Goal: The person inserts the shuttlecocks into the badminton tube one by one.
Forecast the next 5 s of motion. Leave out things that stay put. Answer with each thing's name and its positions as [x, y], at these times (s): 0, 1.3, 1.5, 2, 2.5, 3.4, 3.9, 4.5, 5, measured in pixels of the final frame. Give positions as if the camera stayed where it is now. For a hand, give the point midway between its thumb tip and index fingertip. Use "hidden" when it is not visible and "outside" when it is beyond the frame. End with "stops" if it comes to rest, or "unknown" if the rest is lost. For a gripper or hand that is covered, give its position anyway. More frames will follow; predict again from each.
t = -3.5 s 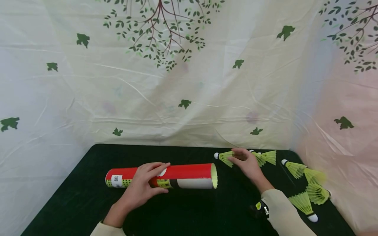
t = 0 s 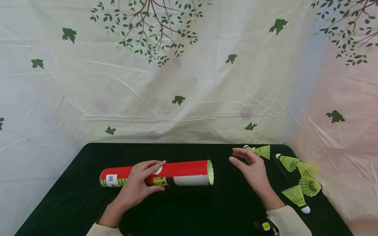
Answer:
yellow shuttlecock: [250, 150] [251, 153] [252, 153] [251, 153] [247, 150] [232, 176] [220, 180] [215, 175] [214, 174]
right hand: [233, 153] [253, 151] [253, 151] [255, 150] [252, 148] [240, 171] [225, 172] [217, 168] [215, 168]

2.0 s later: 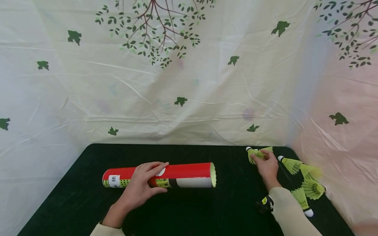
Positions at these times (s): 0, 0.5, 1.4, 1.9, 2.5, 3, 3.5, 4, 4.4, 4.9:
yellow shuttlecock: [253, 155] [249, 152] [234, 177] [221, 180] [217, 175] [216, 174] [215, 174] [215, 173] [215, 173] hidden
right hand: [258, 152] [254, 150] [242, 172] [227, 173] [218, 170] [217, 169] [215, 170] [214, 170] [215, 170] [238, 151]

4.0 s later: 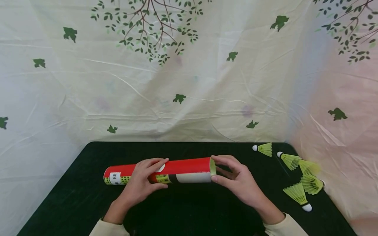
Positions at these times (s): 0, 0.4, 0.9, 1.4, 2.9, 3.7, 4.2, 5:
yellow shuttlecock: [264, 149] [264, 149] [264, 149] [261, 148] [241, 149] [219, 170] [217, 171] [215, 169]
right hand: [213, 167] [214, 167] [237, 148] [269, 141] [249, 150] [223, 176] [223, 175] [218, 171]

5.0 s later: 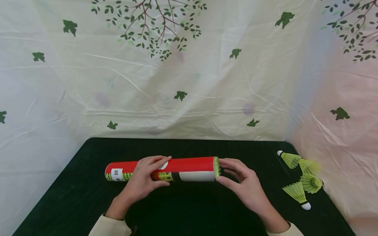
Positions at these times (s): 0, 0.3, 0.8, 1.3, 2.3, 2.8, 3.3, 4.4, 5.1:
yellow shuttlecock: [297, 195] [297, 195] [297, 195] [297, 195] [297, 195] [298, 192] [298, 191] [255, 177] [234, 166]
right hand: [219, 169] [217, 168] [217, 169] [227, 171] [297, 187] [292, 181] [293, 180] [251, 166] [236, 160]

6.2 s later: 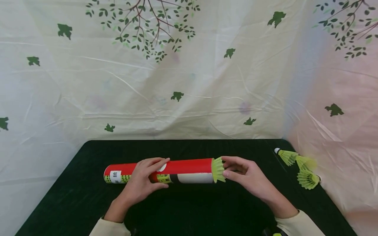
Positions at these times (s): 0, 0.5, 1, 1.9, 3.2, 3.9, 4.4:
yellow shuttlecock: [308, 179] [308, 179] [308, 179] [308, 179] [311, 184] [305, 177] [269, 171]
right hand: [224, 164] [219, 167] [217, 168] [241, 167] [317, 179] [313, 172] [279, 165]

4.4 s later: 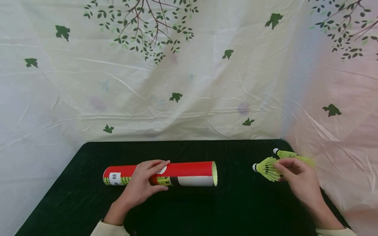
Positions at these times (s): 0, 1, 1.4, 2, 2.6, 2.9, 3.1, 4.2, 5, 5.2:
yellow shuttlecock: [268, 168] [221, 175] [221, 175] [219, 174] [217, 173] [217, 173] [217, 174] hidden hidden hidden
right hand: [276, 162] [225, 168] [228, 163] [222, 167] [218, 166] [217, 165] [217, 166] [270, 154] [301, 160] [300, 161]

